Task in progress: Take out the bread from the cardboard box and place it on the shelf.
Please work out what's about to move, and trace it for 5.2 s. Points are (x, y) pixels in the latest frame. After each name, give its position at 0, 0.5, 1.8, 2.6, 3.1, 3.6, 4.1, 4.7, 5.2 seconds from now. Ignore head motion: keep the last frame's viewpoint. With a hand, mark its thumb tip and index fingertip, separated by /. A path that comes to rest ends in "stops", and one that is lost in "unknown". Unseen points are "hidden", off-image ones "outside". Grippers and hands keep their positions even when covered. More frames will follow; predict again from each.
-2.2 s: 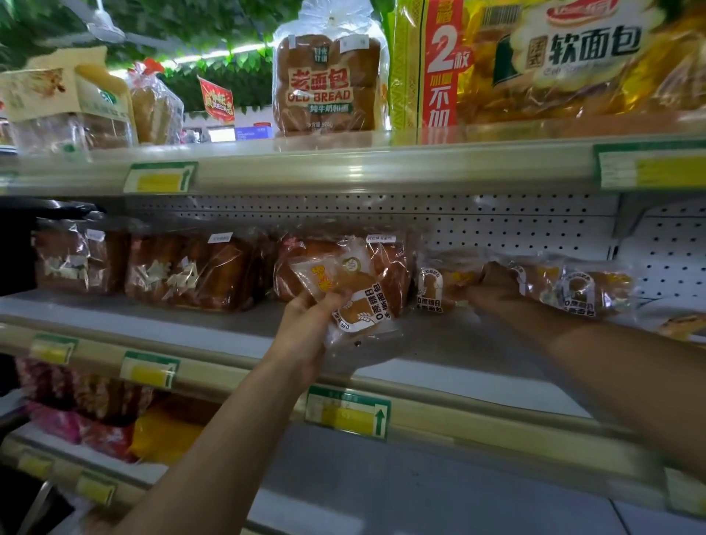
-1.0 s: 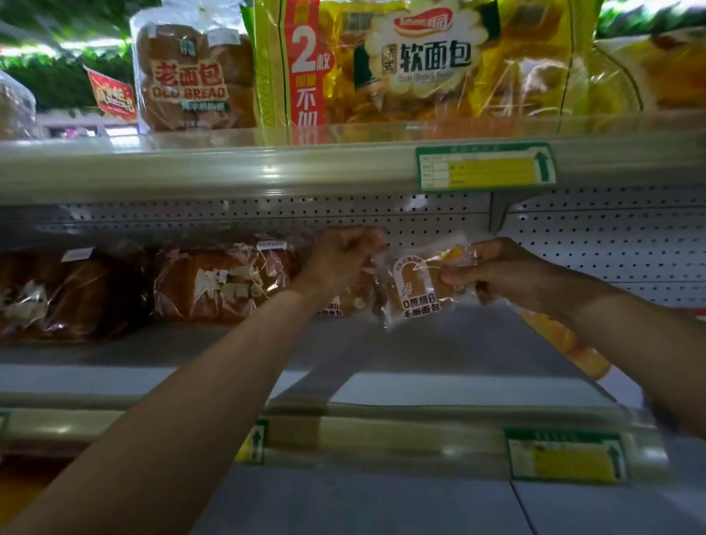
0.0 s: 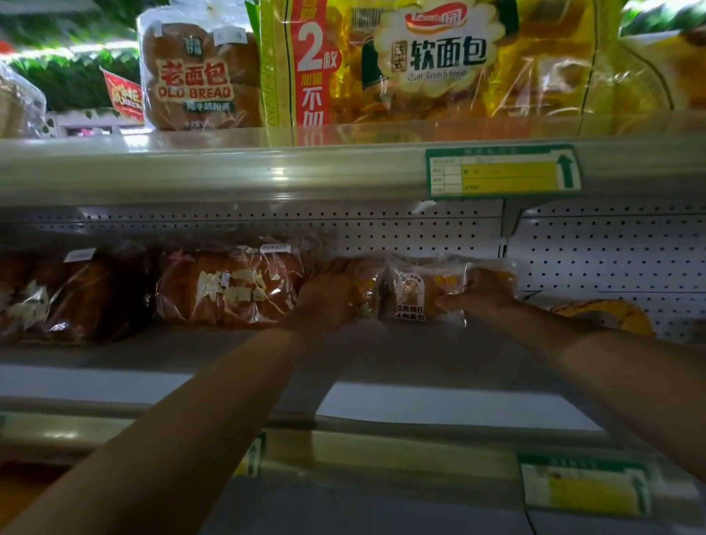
left hand: (369, 313)/(363, 256) (345, 293)/(345, 278) outside outside outside outside outside outside outside
right hand: (434, 307)/(451, 286) (396, 283)/(402, 274) outside outside outside outside outside unknown

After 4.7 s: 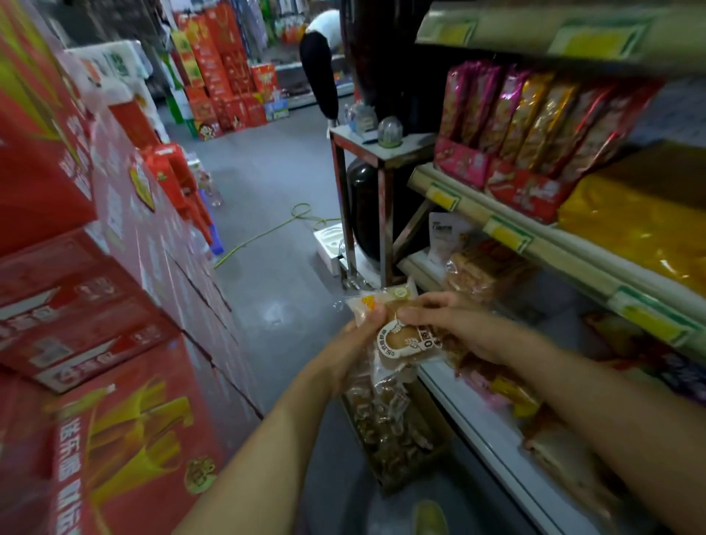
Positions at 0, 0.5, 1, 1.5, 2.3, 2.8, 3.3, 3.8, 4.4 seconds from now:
small bread in clear wrapper: (406, 338) (486, 262) outside hidden hidden hidden hidden hidden hidden
small bread in clear wrapper: (377, 309) (438, 317) outside hidden hidden hidden hidden hidden hidden
left hand: (389, 307)/(403, 318) (495, 261)/(477, 254) outside unknown
right hand: (395, 321)/(399, 317) (533, 285)/(521, 259) outside unknown

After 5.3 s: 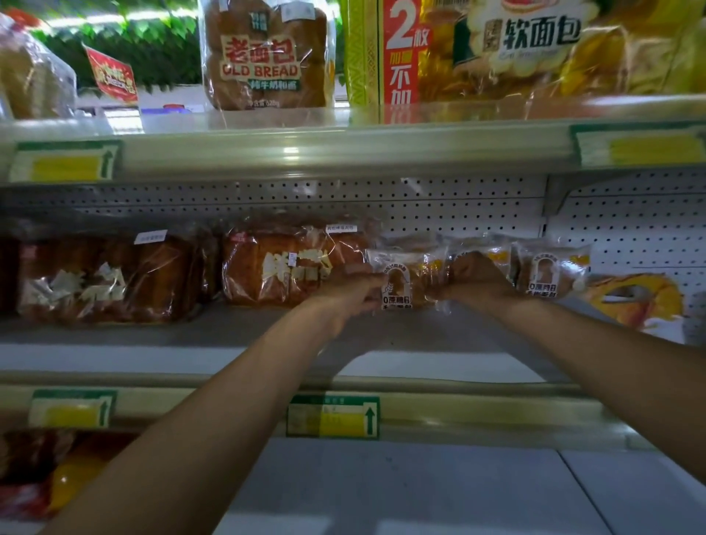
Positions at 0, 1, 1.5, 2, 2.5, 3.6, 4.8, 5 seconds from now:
left hand: (389, 280)/(382, 271) outside outside outside outside outside outside outside
right hand: (421, 296)/(442, 290) outside outside outside outside outside outside outside

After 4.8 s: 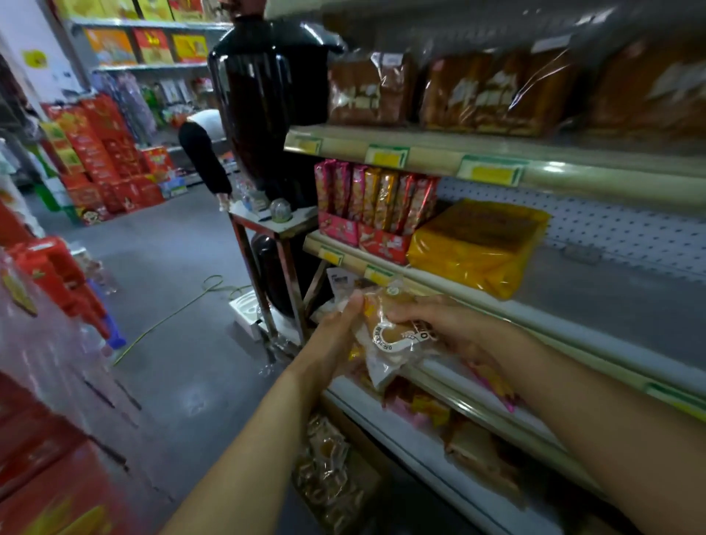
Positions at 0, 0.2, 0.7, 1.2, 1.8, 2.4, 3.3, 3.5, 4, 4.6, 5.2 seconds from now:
small bread in clear wrapper: (397, 331) (445, 266) (650, 226) outside outside outside hidden hidden outside stops
small bread in clear wrapper: (344, 309) (407, 305) (667, 253) outside outside outside outside outside outside outside outside
left hand: (361, 291)/(385, 301) (376, 248)/(424, 266) (610, 175)/(609, 204) outside outside outside outside outside outside outside outside
right hand: (382, 318)/(382, 323) (440, 271)/(438, 267) outside/(688, 203) outside outside outside outside outside outside outside outside

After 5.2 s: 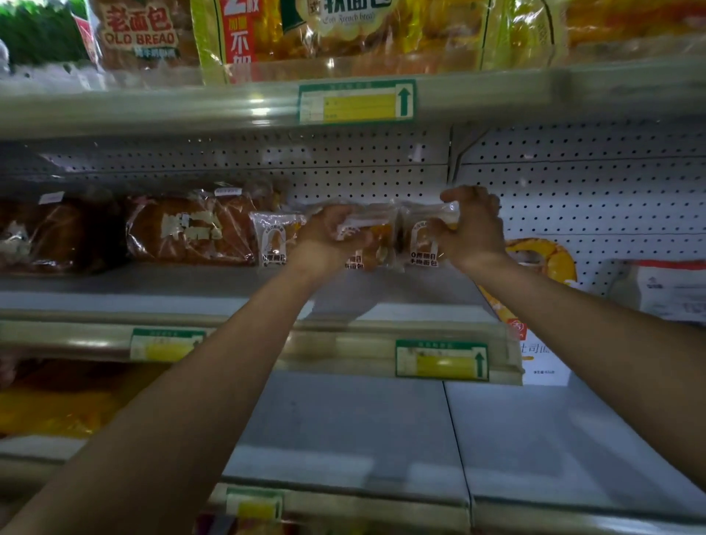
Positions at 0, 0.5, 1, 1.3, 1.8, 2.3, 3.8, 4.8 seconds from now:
left hand: (369, 237)/(355, 212) (129, 343)/(142, 329) outside outside outside outside outside outside
right hand: (432, 219)/(441, 199) (142, 303)/(138, 304) outside outside outside outside outside outside

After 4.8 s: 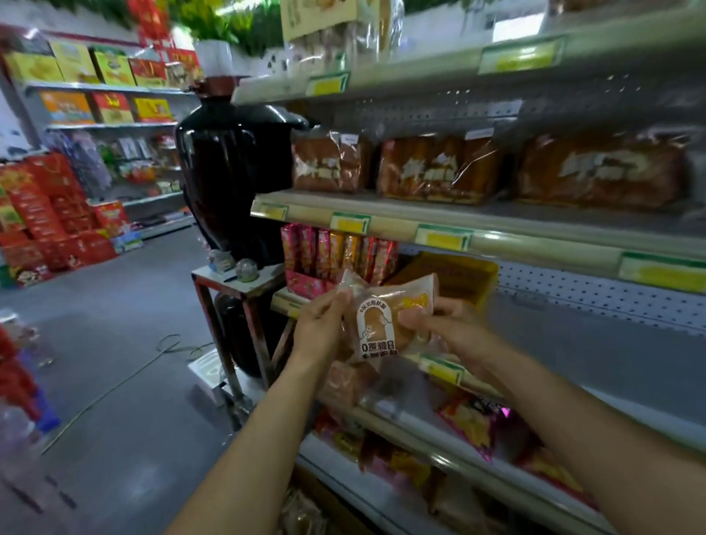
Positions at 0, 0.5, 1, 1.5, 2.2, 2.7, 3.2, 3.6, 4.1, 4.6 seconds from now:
small bread in clear wrapper: (390, 320) (658, 220) outside outside outside stops
small bread in clear wrapper: (351, 303) (568, 199) (698, 173) (695, 164) outside outside outside outside outside outside
left hand: (347, 288)/(364, 301) (566, 179)/(588, 198) (681, 170)/(635, 134) (686, 165)/(640, 163) outside outside outside outside outside (637, 227)/(640, 214)
right hand: (398, 321)/(402, 315) (626, 239)/(621, 230) outside outside outside outside outside outside outside (696, 208)/(679, 220)

